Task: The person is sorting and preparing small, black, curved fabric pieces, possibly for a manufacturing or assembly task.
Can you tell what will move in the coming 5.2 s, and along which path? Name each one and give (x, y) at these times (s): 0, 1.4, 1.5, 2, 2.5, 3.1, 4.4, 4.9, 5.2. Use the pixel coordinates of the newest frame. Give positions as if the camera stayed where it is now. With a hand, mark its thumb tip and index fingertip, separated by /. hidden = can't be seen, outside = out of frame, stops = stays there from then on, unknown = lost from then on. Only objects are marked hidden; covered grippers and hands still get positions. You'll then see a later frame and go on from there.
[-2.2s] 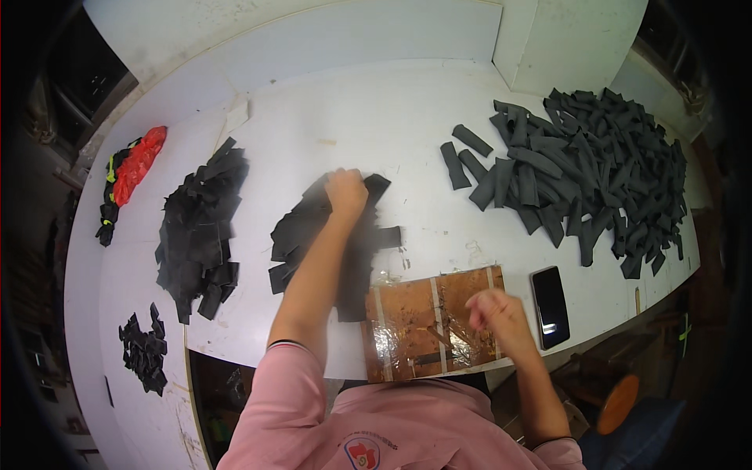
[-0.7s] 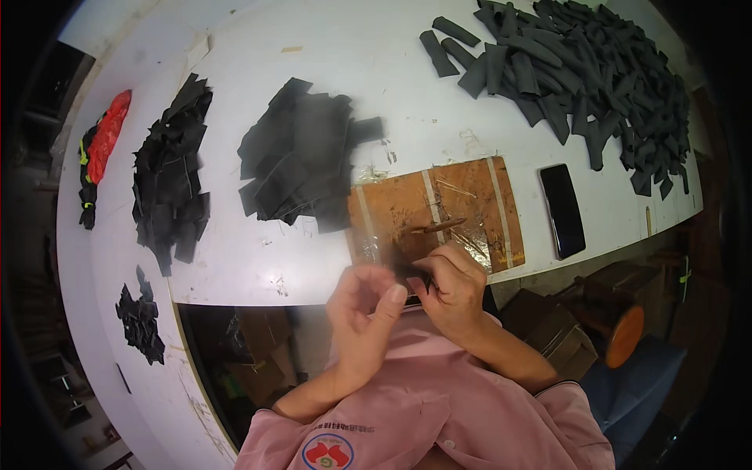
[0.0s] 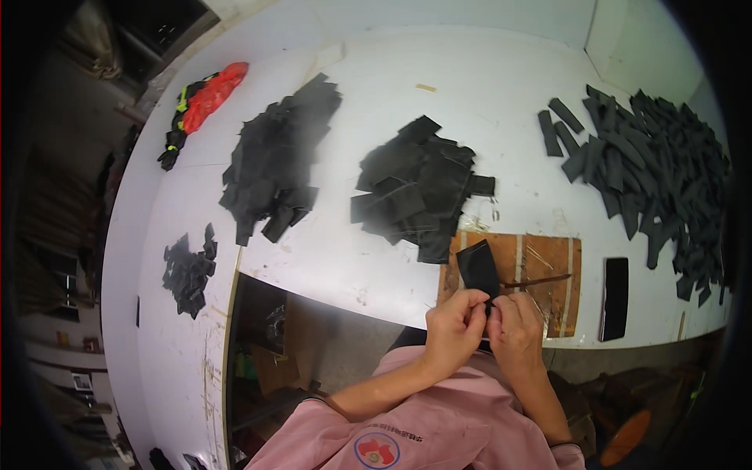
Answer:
black fabric sleeve piece: (478, 269) (499, 309) (504, 279) (506, 285) (499, 277) (523, 290) (635, 171) stops
black fabric sleeve piece: hidden hidden hidden hidden hidden hidden (471, 206) (498, 324) (512, 347)
left hand: (482, 301)/(482, 294) (533, 287)/(571, 245) (522, 261)/(555, 238) (516, 275)/(526, 240) (512, 270)/(511, 261) (551, 286)/(561, 268) (442, 196)/(437, 198) (470, 306)/(473, 295) (504, 299)/(508, 298)
right hand: (499, 312)/(501, 301) (575, 274)/(571, 291) (562, 263)/(557, 283) (532, 271)/(527, 281) (524, 296)/(535, 291) (525, 296)/(529, 284) (488, 320)/(502, 303) (508, 324)/(512, 319) (513, 330)/(523, 331)

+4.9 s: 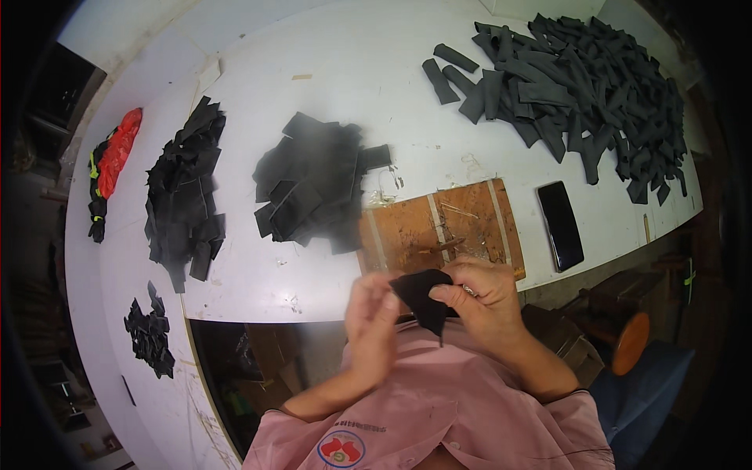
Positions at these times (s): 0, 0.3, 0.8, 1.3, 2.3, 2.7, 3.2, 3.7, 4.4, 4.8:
black fabric sleeve piece: (424, 300) (447, 320) (446, 271) (439, 256) (447, 289) (435, 241) (428, 255) (423, 248) (459, 241) (429, 246)
left hand: (386, 290)/(389, 276) (415, 276)/(425, 270) (432, 283)/(429, 278) (424, 283)/(420, 257) (442, 282)/(443, 269) (411, 234)/(440, 199) (406, 249)/(425, 222) (426, 256)/(420, 238) (468, 252)/(470, 235) (400, 242)/(417, 232)
right hand: (435, 297)/(438, 290) (444, 301)/(457, 298) (445, 288)/(453, 274) (453, 269)/(453, 258) (465, 273)/(471, 273) (462, 220)/(462, 241) (438, 233)/(442, 247) (444, 262)/(461, 242) (451, 254)/(452, 243) (433, 262)/(454, 255)

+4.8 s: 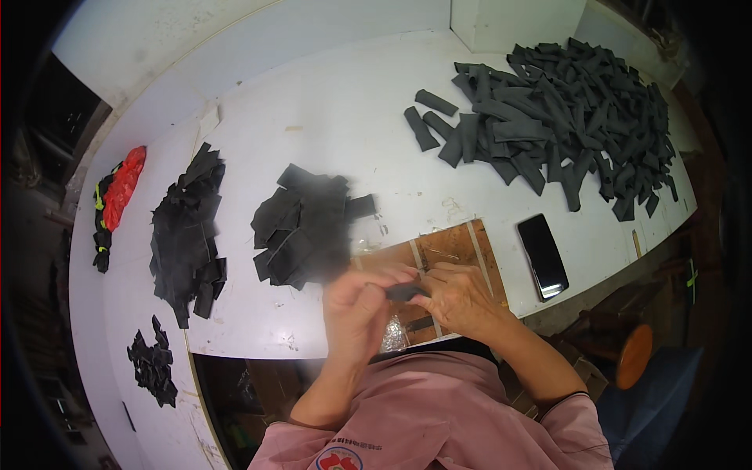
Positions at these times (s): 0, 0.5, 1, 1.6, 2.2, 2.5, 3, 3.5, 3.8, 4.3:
black fabric sleeve piece: (403, 291) (513, 134) hidden hidden hidden hidden hidden hidden hidden hidden
black fabric sleeve piece: hidden (329, 221) (372, 286) (394, 283) (391, 290) (388, 289) (380, 289) (348, 297) (357, 316) (394, 364)
left hand: (371, 291)/(387, 282) (323, 214)/(309, 208) (357, 265)/(349, 266) (359, 335)/(354, 322) (352, 323)/(353, 324) (349, 330)/(351, 317) (348, 323)/(346, 323) (353, 319)/(345, 313) (364, 340)/(358, 319) (375, 359)/(385, 321)
right hand: (412, 304)/(431, 296) (482, 192)/(464, 225) (369, 327)/(369, 314) (373, 292)/(376, 284) (370, 317)/(370, 307) (371, 301)/(367, 299) (377, 326)/(388, 317) (377, 322)/(369, 313) (376, 330)/(377, 332) (397, 338)/(402, 345)

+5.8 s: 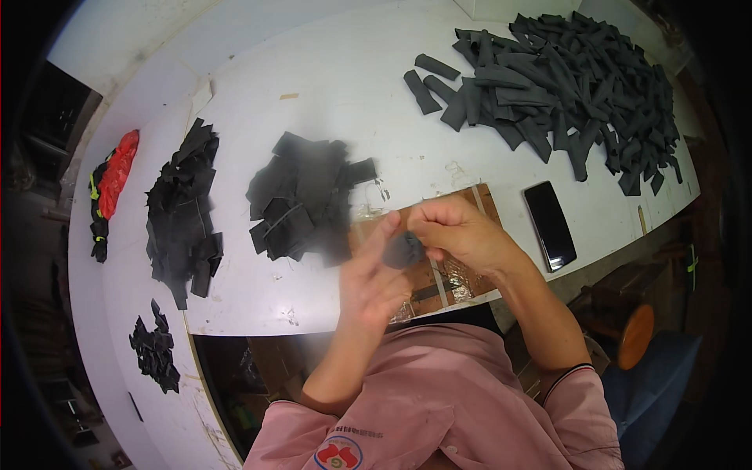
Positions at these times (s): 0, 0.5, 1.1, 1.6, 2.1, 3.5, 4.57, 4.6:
black fabric sleeve piece: (403, 250) (405, 255) (428, 252) (431, 255) (413, 252) hidden hidden hidden
black fabric sleeve piece: (361, 172) (361, 172) (361, 172) (361, 172) (361, 172) (364, 183) (403, 281) (405, 282)
left hand: (375, 244)/(392, 219) (402, 266)/(398, 260) (448, 261)/(431, 245) (447, 257)/(434, 257) (385, 259)/(381, 246) (362, 172)/(358, 170) (364, 280)/(359, 271) (365, 283)/(356, 272)
right hand: (408, 228)/(415, 248) (423, 264)/(441, 247) (433, 262)/(435, 254) (432, 263)/(434, 258) (421, 269)/(437, 249) (502, 156)/(465, 179) (398, 289)/(410, 287) (400, 289)/(412, 288)

